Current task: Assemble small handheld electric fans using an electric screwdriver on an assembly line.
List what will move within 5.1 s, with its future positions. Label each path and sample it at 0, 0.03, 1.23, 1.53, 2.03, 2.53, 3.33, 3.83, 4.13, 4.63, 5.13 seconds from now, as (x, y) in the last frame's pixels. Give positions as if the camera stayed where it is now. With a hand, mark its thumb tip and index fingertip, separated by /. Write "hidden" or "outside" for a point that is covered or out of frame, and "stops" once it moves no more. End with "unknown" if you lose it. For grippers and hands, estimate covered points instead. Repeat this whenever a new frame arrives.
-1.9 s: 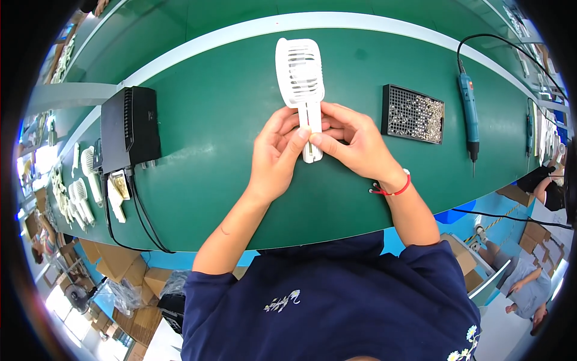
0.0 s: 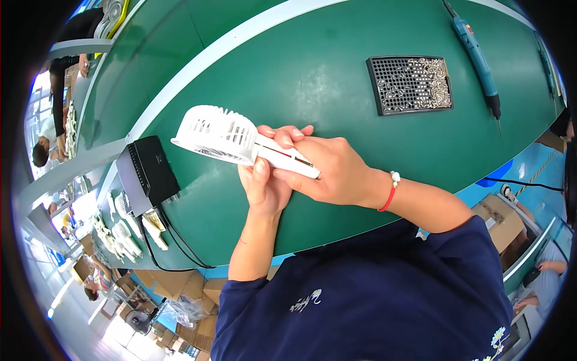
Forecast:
white handheld fan: (243, 144) (244, 143) (234, 133) (238, 143) (239, 123) (234, 138) (232, 141) (238, 148) (232, 159) (236, 141) (231, 125)
left hand: (262, 165)/(272, 133) (262, 163)/(273, 133) (245, 159)/(255, 127) (285, 173)/(283, 145) (281, 170)/(282, 150) (274, 148)/(264, 110) (272, 154)/(280, 113) (290, 166)/(299, 121) (299, 166)/(300, 137) (300, 154)/(294, 123) (267, 141)/(258, 98)
right hand: (284, 175)/(287, 153) (283, 175)/(287, 153) (279, 178)/(279, 152) (288, 180)/(290, 157) (288, 184)/(300, 160) (291, 165)/(282, 147) (297, 156)/(281, 159) (293, 168)/(282, 150) (293, 171)/(278, 153) (294, 161)/(283, 142) (307, 141)/(307, 101)

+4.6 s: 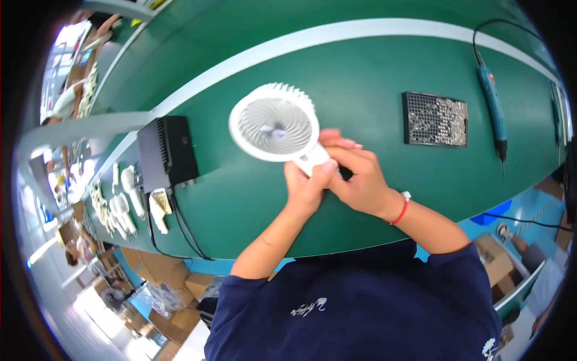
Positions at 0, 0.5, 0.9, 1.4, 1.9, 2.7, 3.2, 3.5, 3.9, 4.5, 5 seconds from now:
white handheld fan: (284, 135) (277, 120) (107, 296) (118, 220) (120, 208) stops
white handheld fan: hidden (129, 206) (129, 206) (129, 206) (130, 203) (255, 136) (327, 139) (325, 139) (325, 137) (332, 133) (328, 139)
left hand: (331, 161)/(327, 132) (306, 143)/(300, 102) (140, 238)/(143, 222) (135, 199)/(133, 205) (131, 213)/(125, 221) (265, 201)/(259, 172) (349, 185)/(348, 157) (346, 183)/(343, 155) (347, 180)/(342, 151) (339, 184)/(348, 150) (353, 199)/(333, 145)
right hand: (321, 167)/(315, 148) (335, 151)/(342, 114) (340, 128)/(338, 111) (338, 127)/(337, 120) (338, 127)/(337, 123) (323, 139)/(320, 134) (342, 145)/(328, 133) (336, 144)/(325, 132) (335, 142)/(331, 148) (344, 132)/(337, 156) (338, 135)/(335, 150)

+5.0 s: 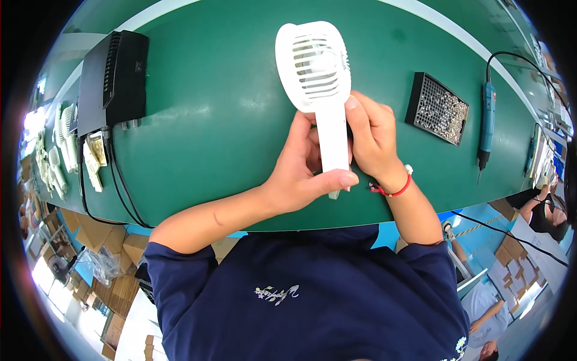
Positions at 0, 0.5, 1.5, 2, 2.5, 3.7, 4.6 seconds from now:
white handheld fan: (323, 99) (323, 101) (257, 112) (259, 124) (253, 129) (222, 118) (54, 153)
left hand: (354, 176)/(336, 107) (351, 180)/(325, 109) (315, 143)/(302, 98) (319, 164)/(313, 119) (318, 164)/(312, 128) (307, 159)/(295, 90) (70, 158)/(71, 157)
right hand: (349, 97)/(334, 113) (337, 103)/(325, 104) (316, 142)/(336, 110) (318, 151)/(341, 126) (318, 151)/(342, 129) (313, 154)/(330, 148) (319, 116)/(321, 97)

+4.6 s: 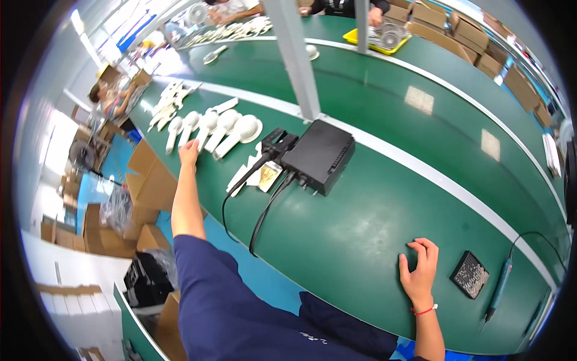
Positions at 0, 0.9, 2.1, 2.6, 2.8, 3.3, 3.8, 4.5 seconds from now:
white handheld fan: (310, 52) (310, 52) (462, 230) (461, 230) (461, 228) (451, 230) (451, 233) (448, 238)
left hand: (197, 141)/(196, 141) (332, 69)/(318, 58) (436, 251)/(432, 227) (420, 265)/(417, 240) (420, 269)/(421, 240) (417, 248)/(425, 245) (419, 249)/(425, 252) (413, 272)/(428, 267)
right hand: (405, 257)/(413, 247) (401, 261)/(408, 253) (436, 252)/(427, 238) (420, 274)/(417, 252) (414, 280)/(418, 256) (437, 259)/(408, 258) (436, 266)/(406, 267) (432, 281)/(407, 273)

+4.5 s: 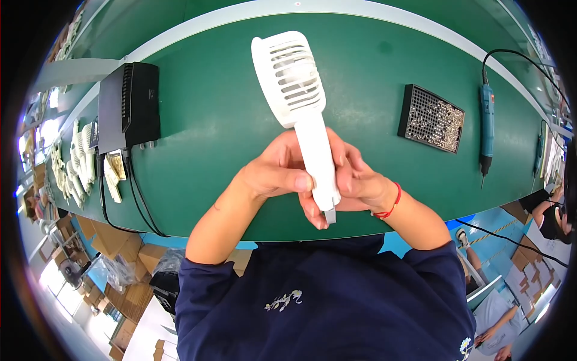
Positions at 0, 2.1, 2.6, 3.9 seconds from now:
white handheld fan: (302, 116) (275, 97) (323, 124) (317, 136)
teal electric screwdriver: (487, 126) (487, 126) (487, 126) (529, 154)
left hand: (307, 181)/(343, 150) (284, 159)/(287, 154) (322, 145)/(343, 120) (341, 147)/(360, 98)
right hand: (355, 180)/(306, 178) (322, 144)/(322, 132) (502, 150)/(501, 136) (539, 191)/(539, 120)

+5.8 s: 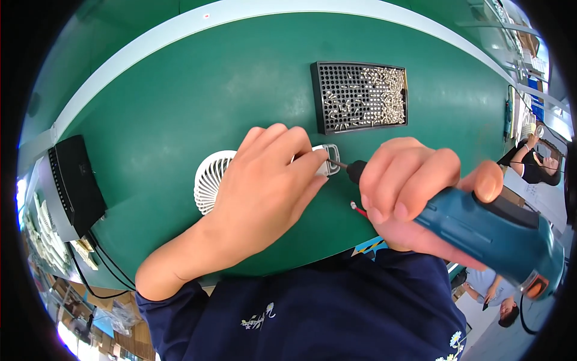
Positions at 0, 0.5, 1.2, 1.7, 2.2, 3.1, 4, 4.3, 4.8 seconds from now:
teal electric screwdriver: (460, 224) (458, 215) (476, 180) (473, 171) (482, 222) (492, 208) (487, 224) (474, 254) (467, 253)
left hand: (312, 180)/(321, 157) (311, 178)/(319, 156) (311, 175)/(315, 155) (310, 177)/(315, 146) (318, 190)/(315, 166) (318, 192)/(325, 179) (318, 194)/(321, 186) (316, 188)/(330, 171) (315, 186)/(325, 172)
right hand: (485, 271)/(495, 182) (482, 276)/(490, 177) (498, 232)/(506, 126) (494, 226)/(503, 117) (505, 271)/(529, 193) (515, 249)/(527, 171) (508, 256)/(516, 181) (467, 287)/(478, 217) (446, 247)/(458, 203)

